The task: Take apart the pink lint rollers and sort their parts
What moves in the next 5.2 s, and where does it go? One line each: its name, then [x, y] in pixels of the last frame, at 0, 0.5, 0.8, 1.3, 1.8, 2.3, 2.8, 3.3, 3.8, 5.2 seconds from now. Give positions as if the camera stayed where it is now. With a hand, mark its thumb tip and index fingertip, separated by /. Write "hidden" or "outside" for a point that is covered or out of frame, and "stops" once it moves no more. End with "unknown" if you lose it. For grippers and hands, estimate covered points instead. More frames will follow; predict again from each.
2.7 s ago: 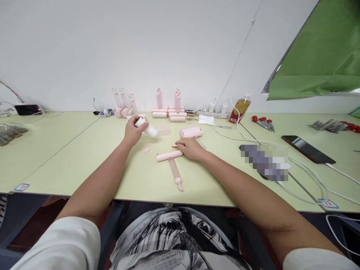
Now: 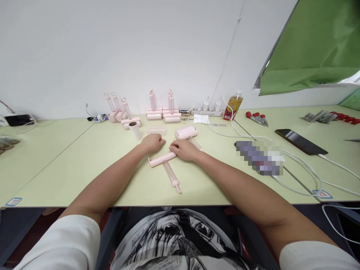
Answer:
pink roller frame: [163, 159] [164, 156] [160, 155] [157, 143] [160, 145] [148, 127] [158, 137] [157, 135] [154, 136] [154, 136]
clear roller handle with heart loop: [171, 176] [174, 173] [177, 163] [168, 147] [169, 148] [156, 153] [148, 155] [151, 147] [170, 149] [159, 150]
left hand: [164, 141]/[160, 143] [171, 144]/[163, 149] [168, 151]/[159, 155] [163, 139]/[163, 142] [165, 147]/[167, 144] [150, 128]/[148, 130] [155, 135]/[156, 135] [157, 127]/[155, 134] [167, 148]/[160, 153] [156, 151]/[161, 148]
right hand: [170, 147]/[171, 151] [173, 144]/[177, 152] [170, 142]/[177, 149] [168, 151]/[171, 150] [168, 153]/[171, 152] [156, 158]/[160, 157] [148, 159]/[151, 158] [150, 151]/[152, 149] [170, 146]/[177, 152] [175, 152]/[180, 154]

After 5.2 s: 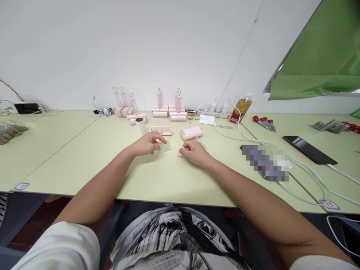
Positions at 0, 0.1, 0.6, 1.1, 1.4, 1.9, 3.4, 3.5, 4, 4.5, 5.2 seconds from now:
clear roller handle with heart loop: [165, 147] [165, 146] [170, 152] [173, 149] [170, 148] [138, 128] [144, 124] [144, 123] [144, 125] stops
pink roller frame: [192, 135] [192, 135] [192, 135] [192, 135] [192, 135] [192, 135] [192, 135] [192, 135] [192, 135] [191, 135] [203, 124]
clear roller handle with heart loop: [202, 145] [202, 145] [202, 145] [202, 145] [202, 145] [202, 145] [202, 145] [202, 145] [203, 146] [203, 147] [211, 133]
translucent pink roller cover: [191, 131] [191, 131] [191, 131] [191, 131] [191, 131] [191, 131] [191, 131] [191, 131] [191, 131] [190, 131] [185, 113]
left hand: [161, 148]/[166, 145] [160, 148]/[165, 144] [167, 150]/[166, 141] [180, 157]/[179, 141] [175, 149]/[173, 137] [143, 133]/[140, 125] [149, 122]/[148, 119] [150, 122]/[147, 119] [152, 121]/[144, 113] [168, 123]/[165, 122] [185, 118]/[181, 108]
right hand: [180, 151]/[185, 153] [180, 151]/[184, 153] [176, 152]/[178, 155] [177, 144]/[180, 147] [177, 146]/[176, 138] [177, 146]/[175, 142] [176, 148]/[174, 146] [176, 148]/[174, 146] [178, 146]/[177, 145] [195, 144]/[197, 143] [204, 135]/[207, 132]

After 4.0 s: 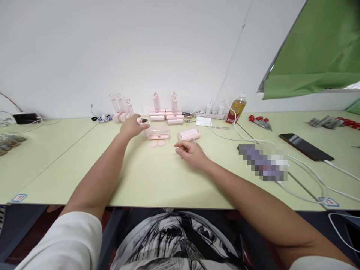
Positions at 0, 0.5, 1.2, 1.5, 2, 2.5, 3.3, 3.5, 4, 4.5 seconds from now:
pink roller frame: [190, 137] [189, 137] [200, 126] [203, 121] [184, 133] [180, 146] [176, 153] [177, 153] [177, 162] [177, 160]
clear roller handle with heart loop: [200, 149] [200, 150] [207, 135] [208, 131] [198, 147] [184, 166] [194, 163] [195, 163] [190, 183] [185, 182]
translucent pink roller cover: [188, 133] [187, 134] [182, 116] [185, 128] [182, 128] [179, 128] stops
white lint roll: hidden hidden [198, 121] [201, 116] [179, 126] [179, 139] [171, 147] [173, 147] [175, 153] [174, 148]
left hand: [149, 126]/[141, 118] [164, 127]/[162, 126] [182, 121]/[177, 112] [181, 134]/[184, 123] [185, 133]/[180, 132] [181, 142]/[176, 137] [181, 148]/[179, 144] [180, 147]/[178, 144] [185, 157]/[182, 155] [184, 147]/[180, 147]
right hand: [176, 149]/[174, 149] [193, 146]/[195, 145] [202, 137]/[204, 134] [203, 133]/[206, 130] [188, 144]/[190, 140] [187, 141]/[190, 136] [177, 154]/[178, 153] [178, 155]/[181, 157] [183, 153]/[185, 148] [183, 153]/[189, 146]

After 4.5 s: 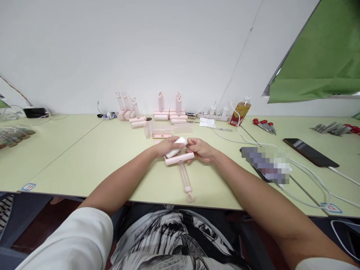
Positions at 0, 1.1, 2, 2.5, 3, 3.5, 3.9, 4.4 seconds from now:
pink roller frame: [179, 158] [188, 160] stops
clear roller handle with heart loop: [186, 181] [209, 170] stops
white lint roll: [177, 147] [180, 148] [182, 134] [183, 134] [188, 133] [199, 123] stops
round pink end cap: hidden [190, 148] [194, 141] [191, 144] stops
round pink end cap: hidden hidden [169, 135] [170, 135] [173, 138] [181, 145] stops
left hand: [187, 146]/[183, 147] [183, 150]/[179, 142] [180, 136]/[170, 132] [177, 131]/[169, 132] [182, 134]/[171, 136] [185, 148]/[181, 147] [184, 148]/[181, 147] [182, 147]/[182, 147]
right hand: [185, 152]/[191, 146] [190, 150]/[186, 147] [196, 141]/[195, 137] [192, 141]/[192, 130] [196, 132]/[196, 125] [199, 121]/[199, 118] [189, 121]/[188, 116] [188, 132]/[182, 128]

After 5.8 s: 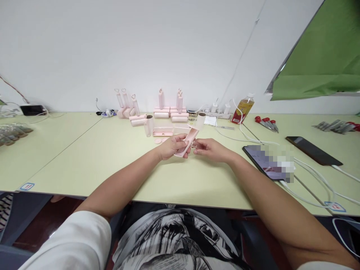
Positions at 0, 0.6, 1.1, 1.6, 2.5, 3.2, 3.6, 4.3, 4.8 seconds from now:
pink roller frame: [187, 143] [189, 143] [193, 142] [197, 145] [188, 136] [189, 137] [191, 136] [186, 135] [186, 135]
clear roller handle with heart loop: [196, 146] [198, 147] [200, 145] [199, 145] [197, 145] [202, 137] [204, 134] [189, 144] [189, 147]
left hand: [191, 143]/[193, 142] [192, 144]/[194, 146] [195, 143]/[197, 145] [201, 145]/[201, 147] [186, 136]/[189, 129] [190, 134]/[193, 126] [194, 137]/[194, 129] [183, 146]/[182, 143] [194, 149]/[191, 149]

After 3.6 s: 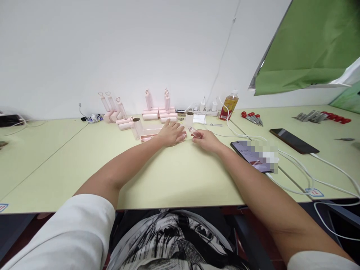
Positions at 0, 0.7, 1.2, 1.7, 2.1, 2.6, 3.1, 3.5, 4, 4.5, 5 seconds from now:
clear roller handle with heart loop: [194, 133] [179, 145] [178, 148] [171, 132] [177, 135] [194, 125] [189, 129] [190, 129] [192, 126] stops
left hand: [184, 137]/[184, 129] [174, 147]/[173, 144] [184, 150]/[182, 149] [171, 131]/[170, 137] [178, 139]/[169, 138] [179, 147]/[178, 147] [182, 152]/[180, 152] [181, 152]/[180, 153] [179, 152]/[179, 153] [170, 153]/[166, 156] [153, 149]/[145, 150]
right hand: [193, 140]/[193, 139] [184, 146]/[189, 151] [181, 143]/[187, 153] [196, 132]/[193, 141] [190, 140]/[182, 146] [192, 122]/[195, 129] [188, 124]/[191, 131] [187, 124]/[191, 132] [198, 126]/[202, 132] [190, 134]/[195, 138] [184, 140]/[187, 143]

